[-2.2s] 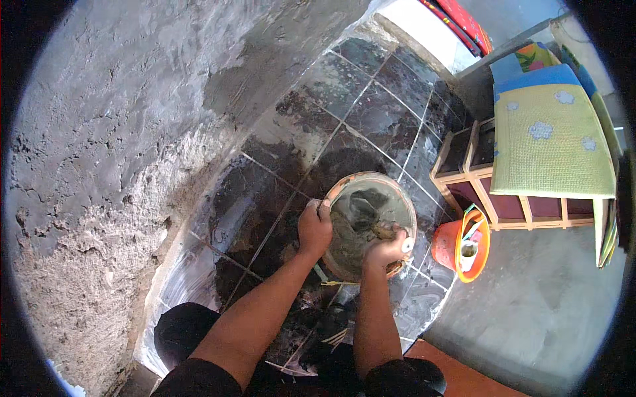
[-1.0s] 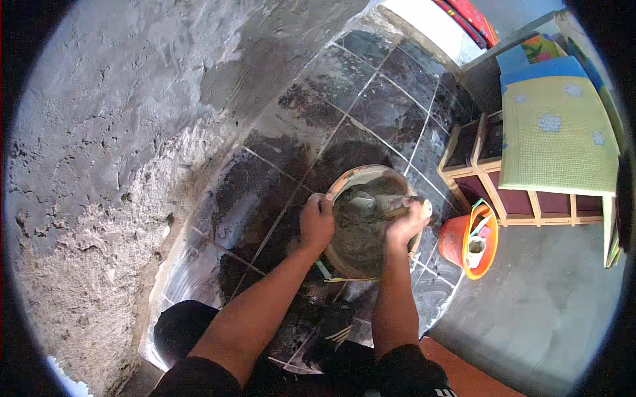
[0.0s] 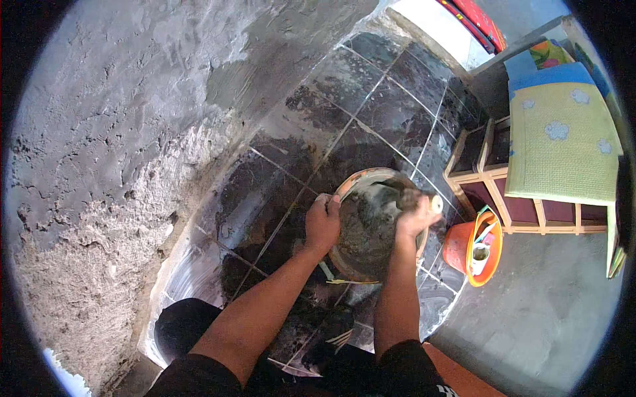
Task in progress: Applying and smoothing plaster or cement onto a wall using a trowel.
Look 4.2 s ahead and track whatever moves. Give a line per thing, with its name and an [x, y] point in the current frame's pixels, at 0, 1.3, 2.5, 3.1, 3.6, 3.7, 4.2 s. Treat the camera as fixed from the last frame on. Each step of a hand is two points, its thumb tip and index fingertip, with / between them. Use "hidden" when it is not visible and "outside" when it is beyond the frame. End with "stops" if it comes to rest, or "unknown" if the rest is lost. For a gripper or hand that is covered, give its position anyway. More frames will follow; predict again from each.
wooden-handled trowel: [396, 198] [383, 226] [382, 225] [413, 230] [367, 218] [358, 215] [395, 236]
left hand: [336, 196]/[334, 204] [333, 197]/[329, 203] [335, 198]/[331, 205] [336, 198]/[332, 204] [335, 195]/[332, 202] [333, 196]/[330, 203] [349, 172]/[341, 175]
right hand: [408, 197]/[410, 196] [403, 224]/[403, 220] [393, 230]/[401, 222] [446, 232]/[446, 229] [353, 232]/[362, 211] [346, 229]/[350, 204] [402, 253]/[408, 229]

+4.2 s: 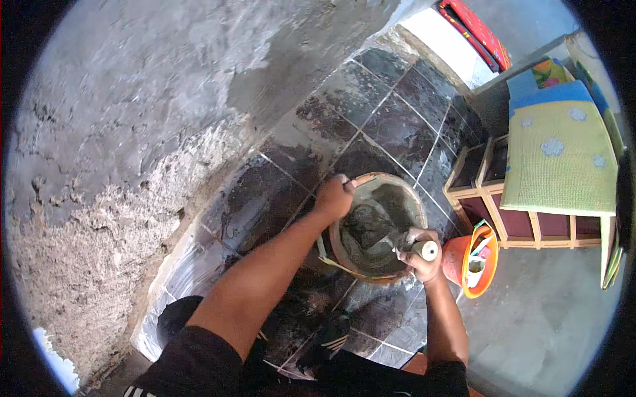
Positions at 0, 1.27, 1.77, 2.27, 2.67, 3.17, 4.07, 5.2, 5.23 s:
orange bucket of cement: [377, 227] [372, 216] [376, 221] [371, 219] [373, 212] [374, 205] [372, 203] [365, 200] [367, 200]
wooden-handled trowel: [396, 244] [390, 222] [422, 211] [380, 224] [392, 247] [389, 187] [390, 228] [362, 201] [363, 202]
left hand: [354, 182]/[346, 184] [376, 161]/[364, 160] [333, 177]/[321, 173] [344, 260]/[337, 251] [330, 233]/[324, 219] [339, 235]/[321, 216] [330, 196]/[331, 178] [323, 234]/[312, 213] [320, 229]/[312, 210]
right hand: [402, 260]/[408, 237] [411, 230]/[410, 225] [452, 220]/[453, 219] [390, 232]/[395, 223] [392, 257]/[400, 246] [394, 180]/[401, 177] [403, 238]/[405, 225] [361, 206]/[369, 193] [361, 209]/[367, 197]

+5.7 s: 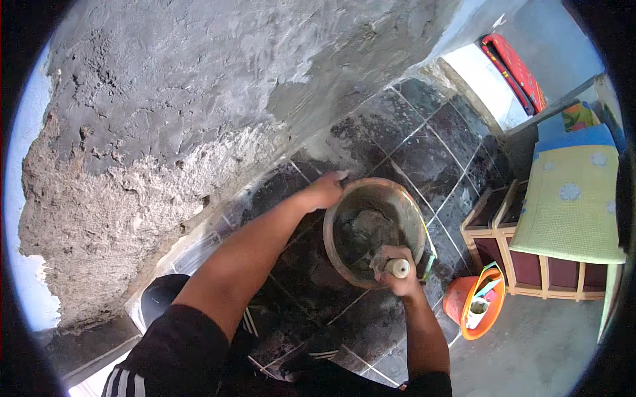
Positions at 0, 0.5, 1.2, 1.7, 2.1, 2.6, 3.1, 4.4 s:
orange bucket of cement: [375, 233] [374, 228] [369, 226] [364, 228] [366, 230] [361, 228] [351, 227] [372, 238]
wooden-handled trowel: [382, 254] [408, 231] [358, 216] [355, 232] [363, 227] [379, 210] [340, 229] [397, 222]
left hand: [347, 188]/[351, 178] [341, 254]/[317, 240] [342, 267]/[329, 248] [320, 211]/[329, 200] [336, 197]/[339, 183] [334, 265]/[312, 261] [303, 227]/[285, 223] [319, 253]/[312, 253]
right hand: [376, 277]/[381, 258] [430, 229]/[431, 228] [358, 220]/[364, 210] [352, 246]/[352, 224] [356, 227]/[361, 225] [390, 194]/[390, 197] [345, 235]/[352, 228] [403, 207]/[406, 209]

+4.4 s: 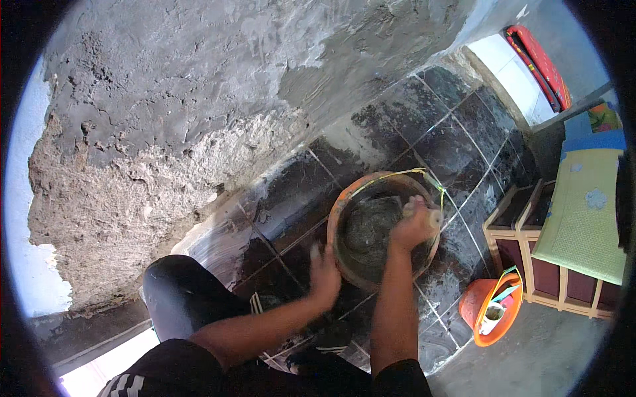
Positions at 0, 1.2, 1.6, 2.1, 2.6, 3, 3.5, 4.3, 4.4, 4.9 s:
orange bucket of cement: [383, 231] [350, 211] [337, 211] [367, 235] [369, 236] [365, 236] [361, 235] [367, 235] stops
wooden-handled trowel: [410, 214] [354, 228] [394, 238] [360, 228] [380, 256] [385, 252] [397, 239] [371, 235] [375, 237] [391, 256]
left hand: [327, 245]/[321, 244] [338, 150]/[343, 148] [324, 149]/[329, 147] [315, 205]/[320, 201] [311, 205]/[318, 201] [311, 206]/[318, 205] [307, 206]/[314, 206] [313, 206]/[317, 204] stops
right hand: [417, 199]/[421, 201] [357, 243]/[362, 221] [426, 242]/[430, 231] [358, 231]/[369, 223] [384, 261]/[390, 268] [400, 252]/[408, 243] [431, 246]/[435, 238] [397, 236]/[406, 223] [397, 237]/[404, 222] [385, 261]/[398, 252]

